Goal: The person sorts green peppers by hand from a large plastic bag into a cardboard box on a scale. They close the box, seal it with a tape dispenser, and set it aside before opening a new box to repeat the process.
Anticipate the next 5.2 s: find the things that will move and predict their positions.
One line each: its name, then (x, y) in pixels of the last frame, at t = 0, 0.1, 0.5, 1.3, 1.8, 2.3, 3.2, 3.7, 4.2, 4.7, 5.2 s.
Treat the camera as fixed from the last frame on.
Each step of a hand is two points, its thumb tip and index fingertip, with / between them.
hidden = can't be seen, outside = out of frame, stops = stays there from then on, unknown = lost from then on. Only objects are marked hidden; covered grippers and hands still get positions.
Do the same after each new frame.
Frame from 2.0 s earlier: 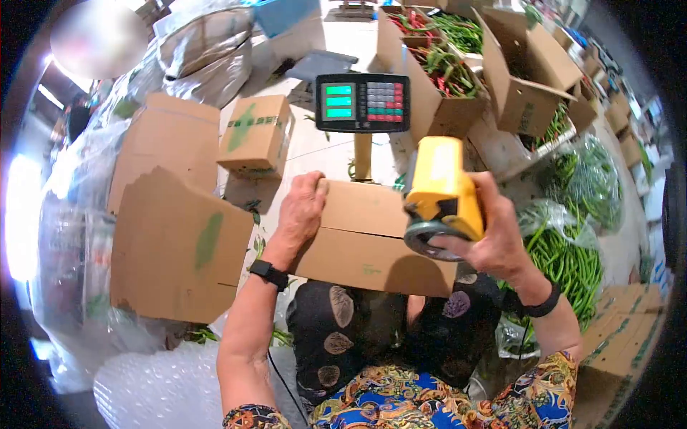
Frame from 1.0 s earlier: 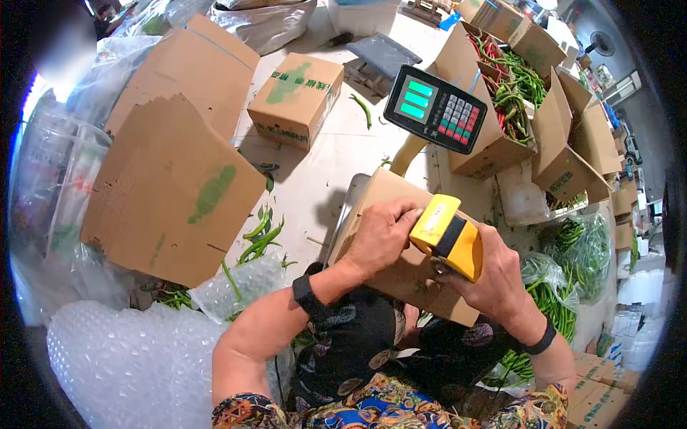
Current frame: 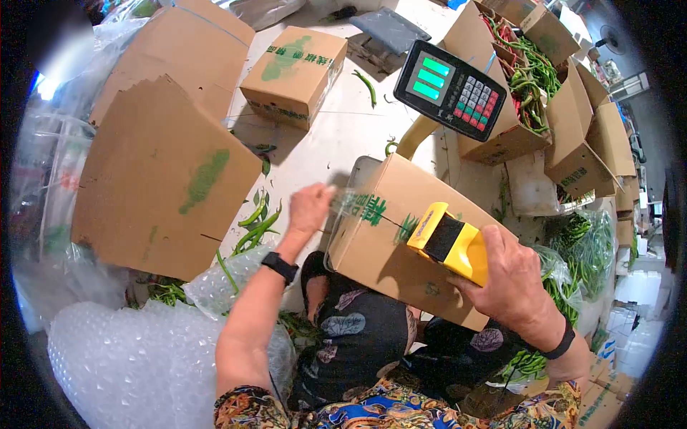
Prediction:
cardboard box with green marks: (413, 241) (411, 240) (409, 240) (431, 249) (449, 257) (461, 260) (456, 263) (449, 264) (448, 265) (450, 259) (434, 241)
yellow tape dispenser: (449, 245) (449, 244) (451, 245) (473, 258) (527, 300) (499, 290) (490, 316) (477, 306) (473, 294) (455, 279) (457, 278)
left hand: (332, 188)/(323, 196) (352, 200)/(344, 207) (350, 205)/(342, 207) (419, 183)/(407, 142) (423, 180)/(406, 140) (426, 177)/(411, 141) (429, 179)/(413, 145) (426, 179)/(409, 146) (428, 181)/(414, 147) (417, 181)/(415, 148) (395, 149)/(377, 121)
right hand: (459, 277)/(485, 239) (458, 277)/(484, 238) (459, 280)/(485, 238) (479, 292)/(504, 252) (521, 319)/(544, 293) (490, 305)/(509, 283) (490, 333)/(501, 312) (491, 313)/(492, 309) (478, 293)/(480, 289) (458, 286)/(463, 281) (468, 243)/(462, 235)

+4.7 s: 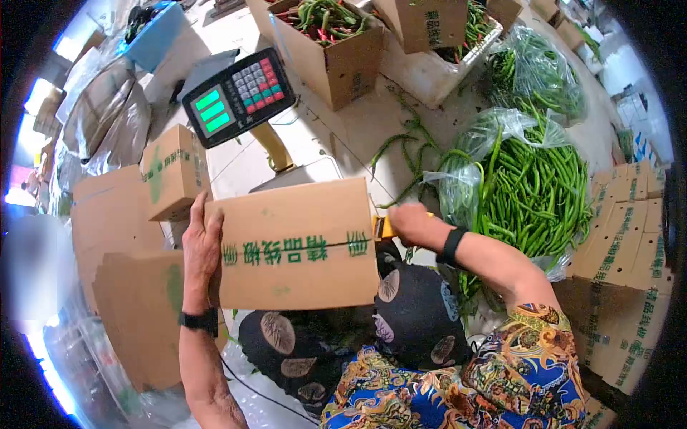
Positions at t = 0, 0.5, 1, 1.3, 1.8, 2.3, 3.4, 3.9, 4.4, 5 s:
cardboard box with green marks: (292, 247) (282, 240) (278, 225) (224, 251) (268, 247) (297, 237) (299, 227) (338, 213) stops
yellow tape dispenser: (386, 227) (405, 217) stops
left hand: (220, 217)/(207, 194) (194, 211)/(184, 198) (195, 252)/(192, 235) (182, 231)/(199, 213) (229, 241)/(221, 230) (248, 239)/(225, 224) (258, 224)/(253, 219) (234, 251)/(232, 237) (352, 326)/(350, 305) (355, 321)/(352, 303)
right hand: (397, 230)/(399, 222) (351, 196)/(361, 185) (349, 164)/(340, 137) (289, 293)/(268, 269) (297, 226)/(300, 158) (363, 186)/(365, 187) (330, 203)/(334, 197) (473, 296)/(475, 305) (445, 307)/(453, 292) (480, 313)/(484, 303)

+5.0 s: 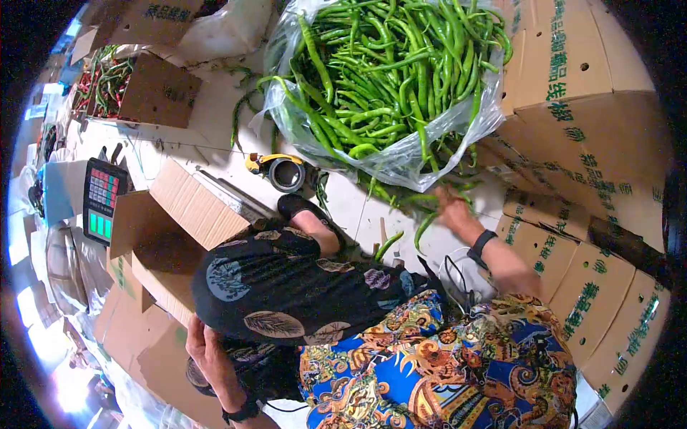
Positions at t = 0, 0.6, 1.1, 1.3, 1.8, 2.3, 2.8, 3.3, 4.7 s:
bunch of long green peppers: (432, 206) (445, 204) (431, 224) (425, 225) (425, 225) (428, 220) (415, 226) (455, 222) (338, 270)
left hand: (212, 323)/(210, 308) (239, 339)/(230, 323) (256, 333)/(245, 325) (252, 332)/(252, 331) (272, 331)/(274, 328) (278, 336)/(272, 327) (282, 329)/(277, 319) (271, 339)/(267, 327) (135, 326)/(131, 308)
right hand: (442, 207)/(438, 195) (448, 193)/(453, 182) (435, 230)/(441, 221) (425, 224)/(431, 213) (435, 224)/(434, 211) (437, 223)/(439, 212) (413, 237)/(425, 211) (460, 238)/(458, 222) (316, 274)/(306, 233)

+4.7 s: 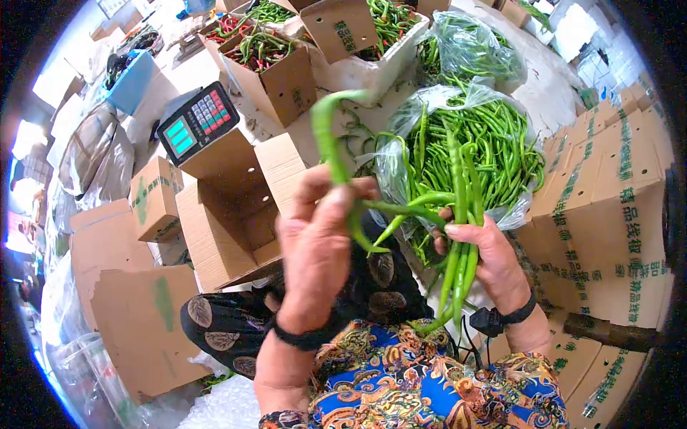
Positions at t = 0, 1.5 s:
bunch of long green peppers: (462, 231) (356, 254)
curved green pepper: (335, 161) (219, 259)
left hand: (345, 186)/(345, 176) (202, 261)/(212, 250)
right hand: (452, 228)/(444, 213) (361, 265)/(330, 249)

